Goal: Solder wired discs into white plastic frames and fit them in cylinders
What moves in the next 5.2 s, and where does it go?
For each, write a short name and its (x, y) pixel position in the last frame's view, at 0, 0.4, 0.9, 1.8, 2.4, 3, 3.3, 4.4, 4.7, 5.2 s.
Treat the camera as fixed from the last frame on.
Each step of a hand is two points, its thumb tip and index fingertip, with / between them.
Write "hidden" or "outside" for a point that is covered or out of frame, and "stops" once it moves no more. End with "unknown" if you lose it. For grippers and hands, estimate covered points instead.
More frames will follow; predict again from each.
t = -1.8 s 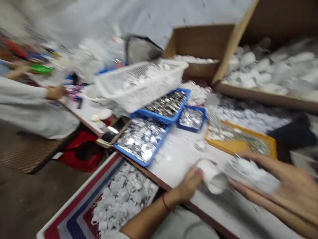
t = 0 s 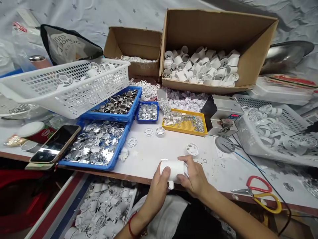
white plastic cylinder: (171, 170) (179, 172) (178, 173) (180, 139) (176, 137) (175, 141) (174, 143) hidden hidden hidden
white plastic cylinder: (192, 151) (192, 151) (192, 151) (193, 146) (193, 145) (193, 145) (193, 145) (174, 154) stops
white wired round insert: (185, 170) (181, 171) (179, 174) (180, 138) (178, 135) hidden hidden hidden hidden hidden
white spoked plastic frame: hidden hidden hidden hidden hidden (250, 122) (212, 134) (176, 149) (173, 149) (173, 150)
white spoked plastic frame: hidden hidden hidden hidden hidden hidden (198, 128) (165, 152) (162, 153) (161, 153)
left hand: (170, 165)/(173, 161) (193, 200)/(182, 155) (196, 188)/(191, 170) unknown
right hand: (177, 176)/(176, 162) (193, 156)/(179, 173) (177, 169)/(176, 178) (195, 134)/(192, 128) (244, 120)/(247, 119) (244, 122)/(246, 114) (203, 141)/(206, 127) (173, 154)/(176, 143) (170, 155)/(175, 143) (169, 154)/(173, 144)

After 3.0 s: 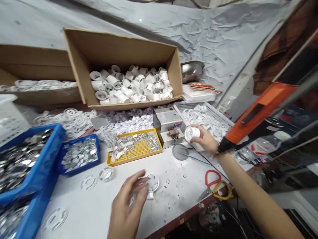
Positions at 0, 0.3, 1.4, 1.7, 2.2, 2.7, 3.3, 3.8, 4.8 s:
white plastic cylinder: (122, 202) (119, 211) hidden hidden hidden hidden (149, 190) (152, 186) (115, 217)
white plastic cylinder: (152, 184) (152, 184) (133, 209) (132, 208) (133, 208) (121, 213) hidden hidden (159, 186)
white spoked plastic frame: (192, 134) (163, 168) (133, 204) (129, 206) (129, 207) (122, 209) hidden hidden (158, 183)
white spoked plastic frame: hidden (137, 182) (115, 222) (111, 226) (111, 226) (79, 236) (148, 184) (147, 181) (115, 213)
left hand: (146, 183)/(145, 169) (141, 169)/(145, 161) (136, 216)/(128, 196) (136, 214)/(127, 200) (133, 216)/(127, 199) outside/(99, 222) (155, 200)/(144, 177) (156, 192)/(152, 180) (127, 238)/(127, 205)
right hand: (187, 137)/(187, 127) (155, 184)/(156, 160) (129, 216)/(131, 194) (126, 219)/(130, 195) (125, 217)/(129, 196) outside/(125, 191) (159, 193)/(158, 175) (155, 191)/(154, 175) (157, 195)/(157, 178)

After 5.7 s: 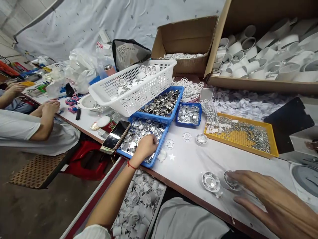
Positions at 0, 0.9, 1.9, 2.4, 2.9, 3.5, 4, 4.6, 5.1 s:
white plastic cylinder: (210, 183) (210, 183) (206, 178) (208, 176) (239, 178) stops
white plastic cylinder: (231, 181) hidden hidden hidden (234, 173) (234, 173) (229, 170) (230, 171) (232, 172)
white spoked plastic frame: (232, 179) hidden hidden hidden (234, 171) (234, 171) (230, 169) (231, 169) (233, 170)
white spoked plastic frame: (211, 181) (211, 181) (209, 176) (210, 175) (215, 172) (215, 172) hidden hidden hidden
notched shiny metal disc: hidden (190, 157) (210, 175) (210, 174) (214, 174) (220, 174) hidden hidden hidden
notched shiny metal disc: hidden (183, 160) (193, 169) (198, 174) (227, 190) (250, 199) (230, 168) (229, 169) (231, 170)
left hand: (156, 144)/(157, 143) (185, 158)/(184, 153) (210, 184)/(206, 170) (200, 174)/(195, 161) (241, 202)/(231, 176) (253, 198)/(243, 194) (227, 175)/(230, 162) (230, 174)/(230, 161) (230, 174)/(230, 163)
right hand: (237, 194)/(229, 176) (194, 161)/(185, 151) (210, 175)/(211, 173) (209, 176)/(211, 175) (231, 202)/(230, 191) (250, 199)/(254, 192) (231, 175)/(233, 171) (233, 174)/(234, 173) (233, 176)/(232, 170)

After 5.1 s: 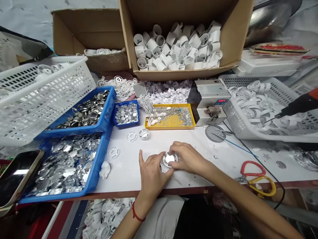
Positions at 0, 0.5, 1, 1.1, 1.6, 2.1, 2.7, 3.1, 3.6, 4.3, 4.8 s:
white plastic cylinder: (169, 161) (170, 160) (180, 157) (179, 156) (179, 155) (180, 156) (181, 159) stops
white spoked plastic frame: (170, 159) (171, 158) (181, 155) (181, 155) (181, 154) (181, 154) (182, 158) stops
notched shiny metal disc: (170, 159) (171, 158) (181, 155) (181, 154) (181, 153) (182, 154) (182, 158) stops
thin blue brush: (238, 146) (238, 146) (238, 143) (239, 140) (243, 139) (242, 139) (218, 156) (208, 156) (198, 153) (205, 156) (235, 162)
left hand: (169, 163)/(167, 153) (170, 163)/(166, 153) (182, 159)/(176, 148) (182, 160)/(175, 149) (182, 158)/(174, 148) (182, 158)/(174, 148) (183, 163)/(176, 151) (183, 165)/(177, 152) (184, 164)/(177, 153) (182, 165)/(176, 153) (176, 176)/(169, 152)
right hand: (172, 163)/(170, 158) (178, 161)/(177, 155) (239, 146)/(240, 139) (239, 140)/(238, 138) (245, 139)/(236, 141) (255, 137)/(243, 141) (232, 150)/(225, 153) (219, 154)/(212, 158) (196, 149)/(201, 157) (205, 156)/(208, 163) (254, 162)/(240, 160)

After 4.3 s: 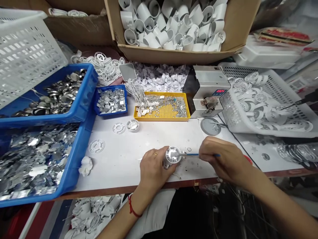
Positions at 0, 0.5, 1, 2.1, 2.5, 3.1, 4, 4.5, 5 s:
white plastic cylinder: (167, 163) (156, 167) (156, 169) (157, 168) (157, 168) (153, 163) (153, 165) (158, 173) (158, 173)
white spoked plastic frame: hidden (156, 166) (157, 167) (158, 166) (157, 166) (154, 161) (153, 163) (158, 173) (158, 173)
notched shiny metal disc: hidden (156, 166) (157, 167) (158, 166) (157, 166) (154, 161) (153, 163) (158, 173) (158, 173)
thin blue brush: (200, 155) (232, 163) (181, 179) (176, 181) (233, 156) (236, 137) (227, 140) (223, 145) (223, 145)
left hand: (173, 160)/(168, 148) (167, 173)/(159, 148) (164, 172)/(157, 158) (162, 171)/(157, 158) (161, 171)/(156, 157) (162, 165)/(153, 152) (162, 171)/(155, 157) (58, 93)/(53, 90) (95, 145)/(94, 139)
right hand: (201, 155)/(203, 163) (254, 162)/(238, 161) (193, 175)/(185, 181) (178, 178)/(179, 187) (261, 154)/(234, 155) (244, 135)/(233, 140) (240, 140)/(228, 142) unknown

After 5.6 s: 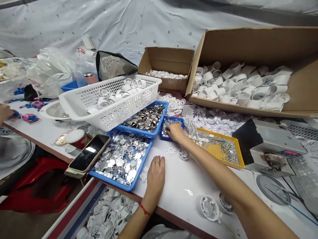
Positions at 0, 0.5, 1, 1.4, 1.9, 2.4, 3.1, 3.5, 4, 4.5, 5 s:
flat white plastic ring: hidden hidden (169, 164) (177, 178) (183, 175) (185, 177) (185, 176) (184, 177) (184, 177) hidden hidden
flat white plastic ring: (171, 151) (171, 151) (171, 151) (171, 151) (171, 151) (171, 151) (171, 151) (174, 154) (169, 174) (171, 175) (172, 173)
small square chip: hidden hidden (179, 167) (181, 171) (185, 175) (185, 176) (185, 176) (184, 176) hidden hidden hidden
left hand: (158, 164)/(164, 158) (160, 166)/(168, 155) (173, 168)/(169, 156) (181, 186)/(175, 173) (187, 185)/(177, 168) (187, 183)/(181, 171) (186, 182)/(179, 169) (174, 157)/(174, 149) (164, 169)/(165, 161) (170, 179)/(166, 170) (174, 178)/(169, 168)
right hand: (165, 131)/(168, 130) (165, 132)/(165, 132) (180, 166)/(179, 169) (182, 171)/(182, 171) (186, 174)/(188, 176) (189, 174)/(187, 176) (179, 149)/(182, 148) (174, 133)/(173, 134) (177, 167)/(174, 168) (178, 170)/(174, 169) (175, 171)/(174, 173)

